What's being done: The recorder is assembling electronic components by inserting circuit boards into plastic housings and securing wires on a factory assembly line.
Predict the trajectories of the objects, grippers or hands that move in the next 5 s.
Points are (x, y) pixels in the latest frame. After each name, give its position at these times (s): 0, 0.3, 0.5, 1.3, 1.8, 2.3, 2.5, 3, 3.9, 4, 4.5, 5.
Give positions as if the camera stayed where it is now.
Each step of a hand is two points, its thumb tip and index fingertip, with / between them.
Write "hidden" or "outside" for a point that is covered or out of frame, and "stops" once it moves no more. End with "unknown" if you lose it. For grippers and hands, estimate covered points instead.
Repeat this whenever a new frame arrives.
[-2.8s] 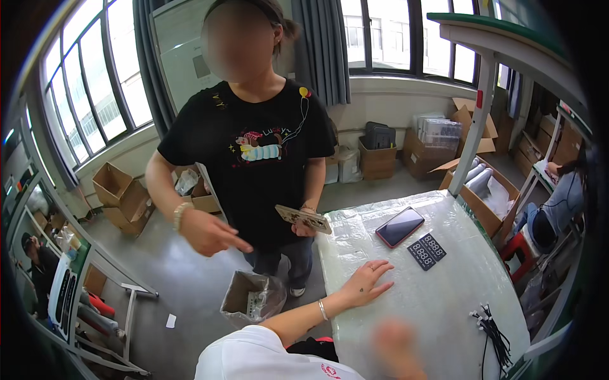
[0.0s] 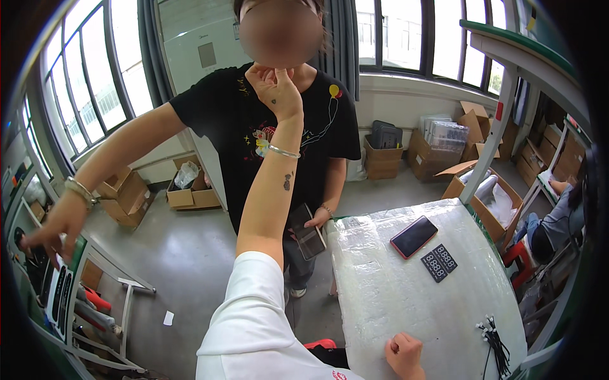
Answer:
left hand: (281, 61)/(270, 65) (301, 122)/(291, 111) (312, 140)/(309, 117) (381, 251)/(391, 254) (407, 324)/(412, 330) (389, 363)/(384, 366) (422, 331)/(444, 315) (430, 312)/(429, 310) (343, 281)/(346, 276) (356, 278)/(359, 274) (435, 364)/outside outside
right hand: (387, 343)/(394, 346) (390, 342)/(397, 349) (390, 340)/(397, 348) (416, 359)/(458, 330) outside outside outside (467, 375)/(467, 378) (428, 343)/(429, 343) (420, 338)/(421, 338) (453, 359)/(462, 344) unknown

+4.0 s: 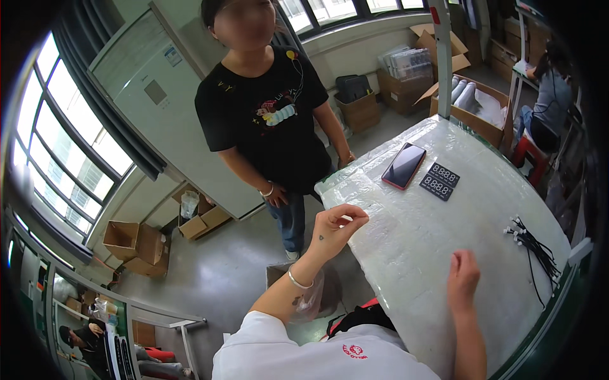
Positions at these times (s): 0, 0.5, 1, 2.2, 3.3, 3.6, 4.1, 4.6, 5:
black plastic housing with green circuit board: hidden hidden hidden hidden hidden (545, 338) (475, 284) (454, 333) (483, 357)
left hand: (367, 217)/(368, 212) (475, 274)/(493, 290) (443, 329)/(466, 318) (439, 323)/(465, 310) (487, 357)/(510, 325) (444, 242)/(451, 242) (335, 228)/(341, 214) (369, 226)/(379, 217) (429, 261)/(442, 245)
right hand: (453, 257)/(455, 257) (489, 261)/(491, 242) unknown

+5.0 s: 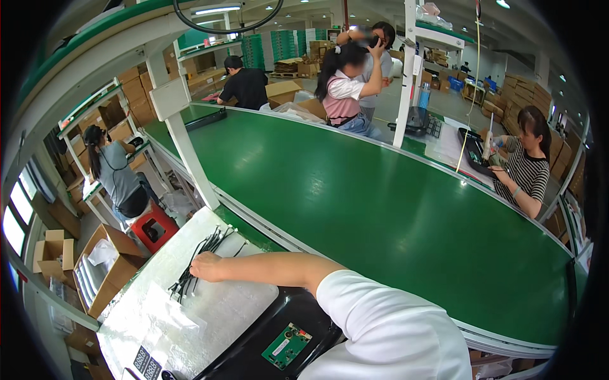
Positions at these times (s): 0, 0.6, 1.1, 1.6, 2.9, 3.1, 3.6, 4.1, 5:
black plastic housing with green circuit board: (271, 347) (271, 347) (271, 347) (271, 347) (295, 344) (276, 353) (270, 360) (269, 359) (292, 322)
black cable with white connectors: hidden (165, 284) (234, 285) (247, 298) (371, 263) (335, 278) (333, 280) (330, 280) (330, 264)
left hand: outside (168, 374)/(167, 363) (181, 337)/(183, 326) (205, 329)/(209, 327) (307, 308)/(304, 294) (294, 339)/(285, 313) (294, 360)/(277, 330) (293, 360)/(276, 326) (279, 336)/(272, 317)
right hand: (202, 274)/(200, 270) (173, 281)/(170, 282) (224, 315)/(220, 315) (238, 316)/(233, 315) (335, 296)/(337, 292) (329, 298)/(328, 296) (320, 312)/(319, 309) (319, 313)/(316, 311) (245, 319)/(253, 302)

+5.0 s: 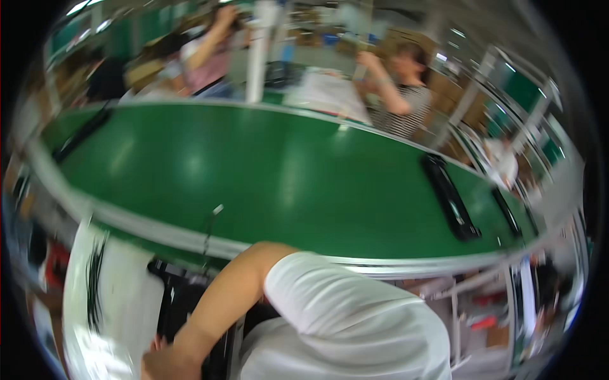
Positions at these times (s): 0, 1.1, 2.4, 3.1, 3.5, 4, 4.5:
black plastic housing with green circuit board: (195, 323) (196, 303) (277, 144) (262, 154) stops
black cable with white connectors: (207, 247) (215, 251) (353, 159) (348, 167) (348, 167) hidden hidden
black cable with white connectors: hidden hidden hidden hidden hidden (88, 266) (92, 254)
left hand: (196, 338)/(178, 321) (188, 350)/(176, 332) (145, 340)/(141, 332) (119, 325)/(122, 299) (115, 322)/(128, 300) (115, 315)/(126, 297) (135, 310)/(143, 295)
right hand: (159, 331)/(155, 311) (186, 329)/(177, 321) (268, 158)/(269, 147) (119, 351)/(103, 344) (119, 333)/(110, 326) (115, 325)/(109, 324) (107, 282)/(102, 284)

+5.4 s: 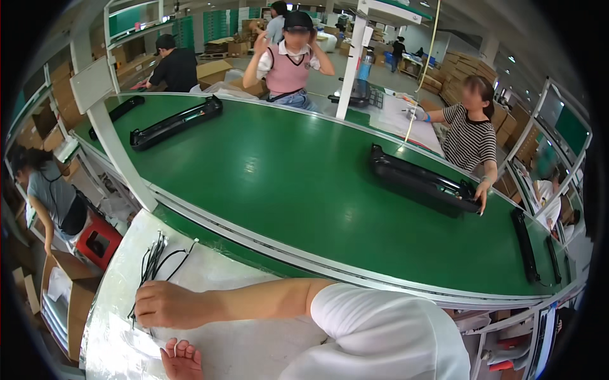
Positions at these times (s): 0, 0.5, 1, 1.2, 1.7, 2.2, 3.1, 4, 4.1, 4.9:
black plastic housing with green circuit board: (177, 123) (177, 123) (177, 123) (177, 123) (177, 123) (177, 123) (177, 123) (264, 187) (258, 235) (247, 363)
black cable with white connectors: (167, 261) (165, 277) (227, 306) (214, 298) (225, 306) (211, 307) (198, 290) (307, 235) (297, 290) (233, 284)
left hand: (164, 350)/(174, 346) (160, 352)/(172, 345) (171, 354)/(177, 343) (178, 352)/(179, 341) (191, 349)/(187, 341) (189, 347)/(188, 341) (188, 345)/(189, 343) (196, 324)/(213, 309) (197, 319)/(218, 304) outside
right hand: (159, 323)/(162, 318) (170, 344)/(169, 339) (186, 344)/(187, 340) (190, 346)/(191, 342) (195, 343)/(197, 339) (191, 334)/(195, 333) (167, 304)/(167, 303) (267, 243)/(267, 238) (268, 312)/(265, 306) (201, 337)/(197, 331)

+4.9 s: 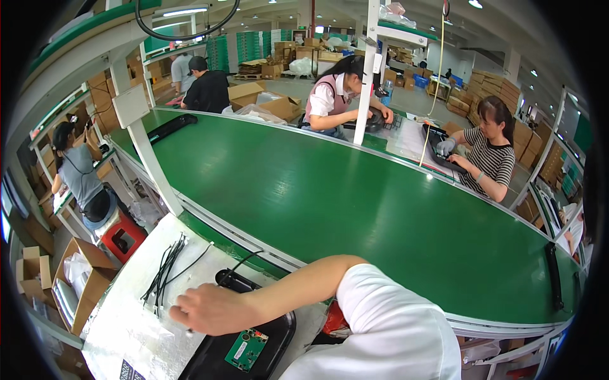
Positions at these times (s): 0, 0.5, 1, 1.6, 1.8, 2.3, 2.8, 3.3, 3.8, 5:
black plastic housing with green circuit board: (233, 351) (243, 344) (243, 344) (243, 344) (243, 344) (231, 368) (232, 365) (226, 363) (233, 358) (231, 342)
black cable with white connectors: (226, 275) (233, 284) (242, 309) (258, 307) (265, 274) (290, 281) (286, 283) (269, 292) (280, 296) (277, 276)
left hand: outside/(152, 379) (194, 330)/(204, 330) (206, 326)/(210, 328) (221, 331)/(229, 334) (223, 329)/(221, 325) (250, 368)/(224, 338) (252, 367)/(227, 339) (246, 368)/(216, 327) (245, 376)/(212, 343) (193, 355)/(182, 332)
right hand: (196, 317)/(193, 311) (204, 323)/(201, 314) (223, 327)/(219, 320) (235, 329)/(234, 324) (257, 285)/(254, 283) (271, 316)/(267, 315) (270, 319)/(272, 314) (252, 339)/(242, 339) (225, 368)/(220, 359) (276, 362)/(270, 355)

